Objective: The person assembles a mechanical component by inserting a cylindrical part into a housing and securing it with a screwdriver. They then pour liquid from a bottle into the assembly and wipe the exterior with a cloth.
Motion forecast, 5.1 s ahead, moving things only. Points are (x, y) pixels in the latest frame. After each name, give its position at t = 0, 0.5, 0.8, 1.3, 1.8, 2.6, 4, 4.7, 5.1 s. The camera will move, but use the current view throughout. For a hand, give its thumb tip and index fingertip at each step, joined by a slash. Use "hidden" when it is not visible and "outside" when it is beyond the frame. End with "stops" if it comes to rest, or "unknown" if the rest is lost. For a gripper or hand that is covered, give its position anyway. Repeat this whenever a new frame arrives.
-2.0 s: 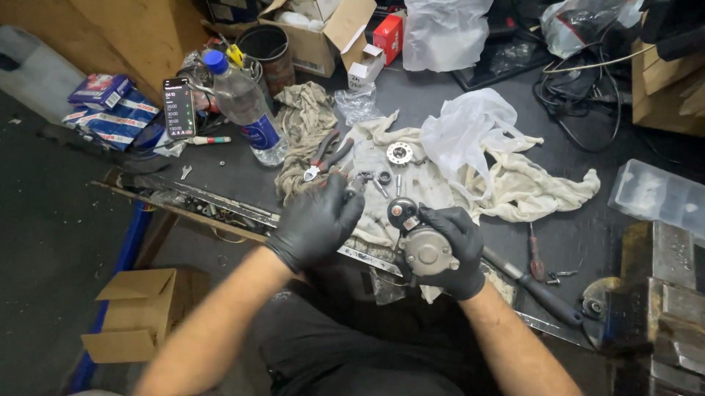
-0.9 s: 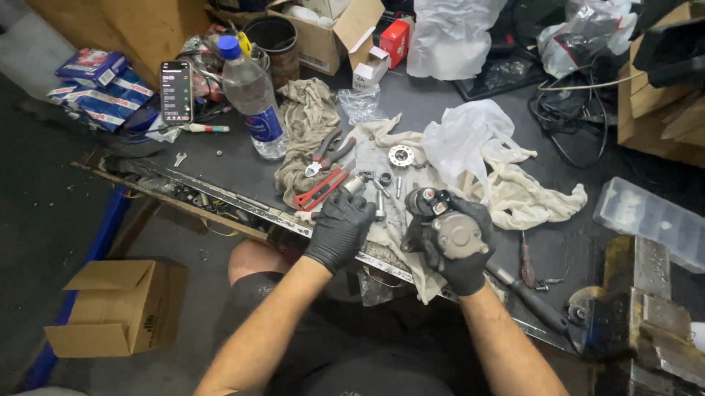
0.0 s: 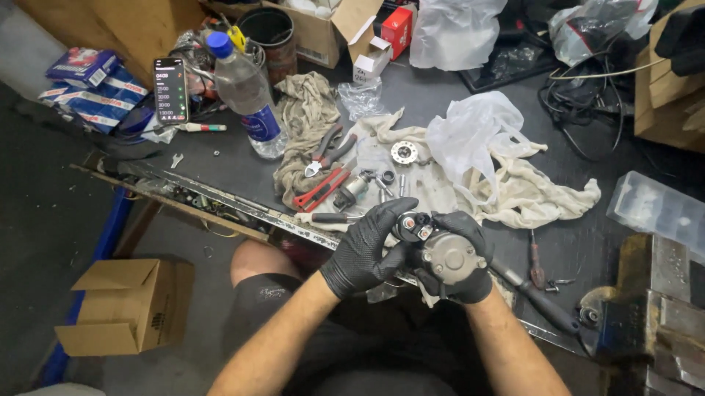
starter motor: (443, 251) (435, 257) (435, 256) (424, 268) (425, 272) (432, 265) stops
left hand: (415, 244)/(415, 200) (411, 237)/(416, 199) (409, 235)/(416, 199) (405, 243)/(412, 209) (408, 241)/(411, 214) (425, 231)/(432, 205) (440, 214)/(442, 194) stops
right hand: (406, 266)/(421, 218) (400, 266)/(418, 218) (401, 269)/(417, 223) (397, 267)/(414, 223) (398, 282)/(411, 225) (416, 257)/(432, 221) (427, 219)/(442, 200) (426, 213)/(439, 198) (425, 223)/(439, 203)

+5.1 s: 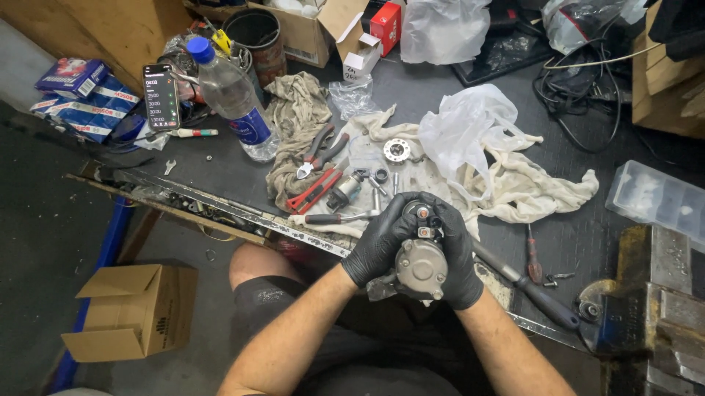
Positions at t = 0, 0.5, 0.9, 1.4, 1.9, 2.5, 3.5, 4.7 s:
right hand: (412, 220)/(426, 199) (409, 221)/(427, 197) (407, 224)/(430, 198) (400, 227)/(427, 196) (390, 236)/(419, 199) (387, 241)/(419, 196) (382, 245)/(420, 191) (379, 252)/(427, 188)

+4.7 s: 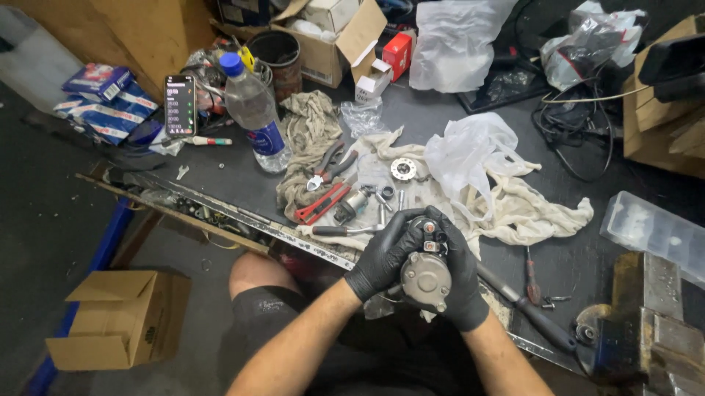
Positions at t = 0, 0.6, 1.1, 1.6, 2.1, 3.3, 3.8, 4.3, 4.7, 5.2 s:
starter motor: (425, 271) (401, 257) (413, 231) (427, 219) (434, 230) (448, 236) (438, 248) (430, 252) (428, 253) (419, 257)
left hand: (427, 216)/(429, 204) (420, 311)/(423, 203) (436, 278)/(414, 196) (406, 235)/(398, 193) (409, 237)/(406, 196) (436, 232)/(436, 196) (423, 215)/(423, 216) (415, 217)/(414, 222) (417, 214)/(418, 220) (408, 211)/(415, 216)
right hand: (387, 264)/(437, 204) (405, 262)/(391, 258) (408, 200)/(406, 198) (405, 235)/(446, 200) (412, 246)/(448, 207) (441, 244)/(462, 214) (463, 241)/(461, 229) (445, 240)/(444, 227) (448, 242)/(443, 231) (423, 238)/(423, 223)

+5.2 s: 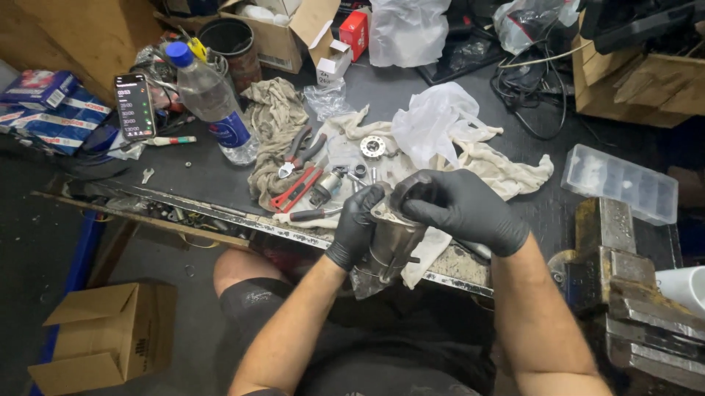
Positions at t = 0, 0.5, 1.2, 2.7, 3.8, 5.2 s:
starter motor: (397, 229) (405, 214) (406, 213) (393, 204) (396, 206) (412, 168)
red-handled screwdriver: (505, 233) (505, 233) (505, 233) (526, 247) (460, 244) (332, 203)
off-white cloth rag: (502, 172) (502, 172) (502, 172) (483, 179) (501, 168) (501, 168)
metal file with black handle: (480, 250) (480, 250) (480, 250) (481, 252) hidden (459, 226)
left hand: (382, 187)/(389, 190) (333, 204)/(331, 199) (320, 179)/(315, 175) (360, 191)/(376, 180) (471, 243)/(492, 249) (309, 225)/(315, 214)
right hand: (396, 208)/(395, 194) (402, 208)/(414, 190) (387, 244)/(392, 191) (527, 264)/(532, 263) (475, 272)/(467, 255) (396, 192)/(403, 133)

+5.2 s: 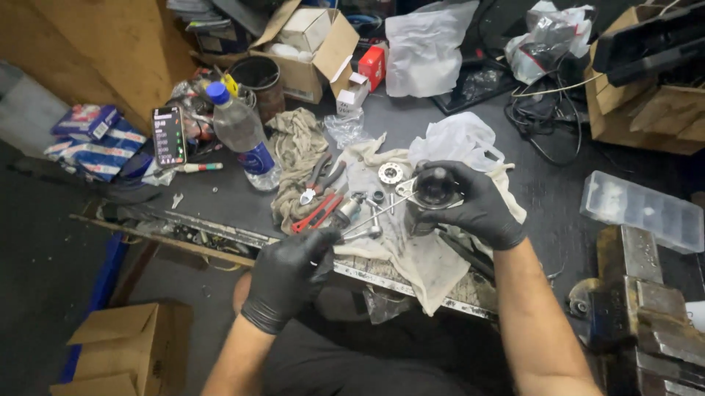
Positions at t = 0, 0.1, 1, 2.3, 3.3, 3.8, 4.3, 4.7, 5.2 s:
starter motor: (430, 196) (433, 191) (442, 191) (441, 187) (438, 184) (444, 183) (442, 183) (439, 179) (436, 180)
red-handled screwdriver: (352, 229) (357, 230) (392, 226) (372, 191) (376, 219) (380, 218) (379, 210) (369, 196) (301, 203)
left hand: (330, 250)/(336, 239) (330, 245)/(348, 224) (370, 255)/(375, 238) (358, 189)/(334, 191) (361, 227)/(342, 243) (364, 226)/(348, 237) (370, 211)/(352, 222) (346, 199)/(328, 207) (302, 203)/(292, 203)
right hand: (413, 218)/(420, 162) (421, 214)/(424, 165) (419, 205)/(428, 166) (431, 187)/(426, 163) (404, 201)/(424, 169) (409, 200)/(422, 168) (406, 200)/(416, 169) (405, 203)/(412, 172) (397, 204)/(410, 164)

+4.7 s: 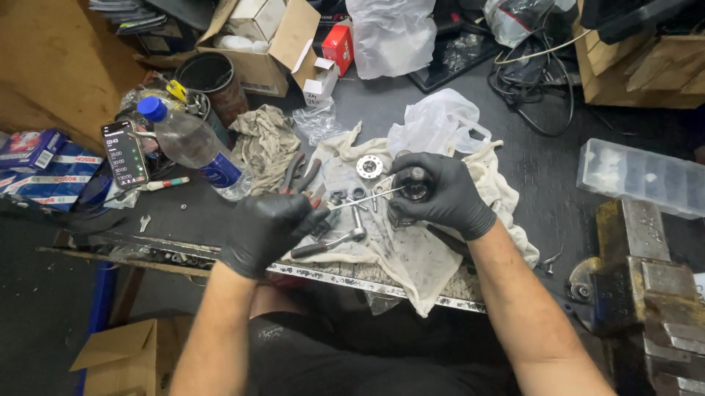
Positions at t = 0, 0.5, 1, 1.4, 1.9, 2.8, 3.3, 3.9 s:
starter motor: (412, 191) (406, 199) (384, 204) (372, 209) (398, 214) (405, 237) stops
red-handled screwdriver: (344, 205) (273, 219) (288, 186) hidden hidden hidden hidden hidden
off-white cloth rag: (498, 200) (498, 200) (498, 200) (498, 200) (498, 200) (498, 200) (498, 200) (485, 194)
plastic water bottle with blue cap: (198, 148) (198, 148) (198, 148) (198, 148) (198, 148) (210, 151) (366, 245) (326, 233)
left hand: (320, 210)/(301, 221) (273, 218)/(264, 219) (280, 204)/(273, 196) (364, 204)/(344, 180) (387, 223)/(372, 176) (244, 166)/(184, 153) (381, 257)/(343, 215) (350, 257)/(298, 215)
right hand: (386, 206)/(389, 170) (377, 208)/(387, 162) (384, 209)/(408, 155) (371, 220)/(387, 175) (379, 221)/(401, 173) (372, 231)/(374, 161) (394, 186)/(354, 195) (484, 209)/(491, 189)

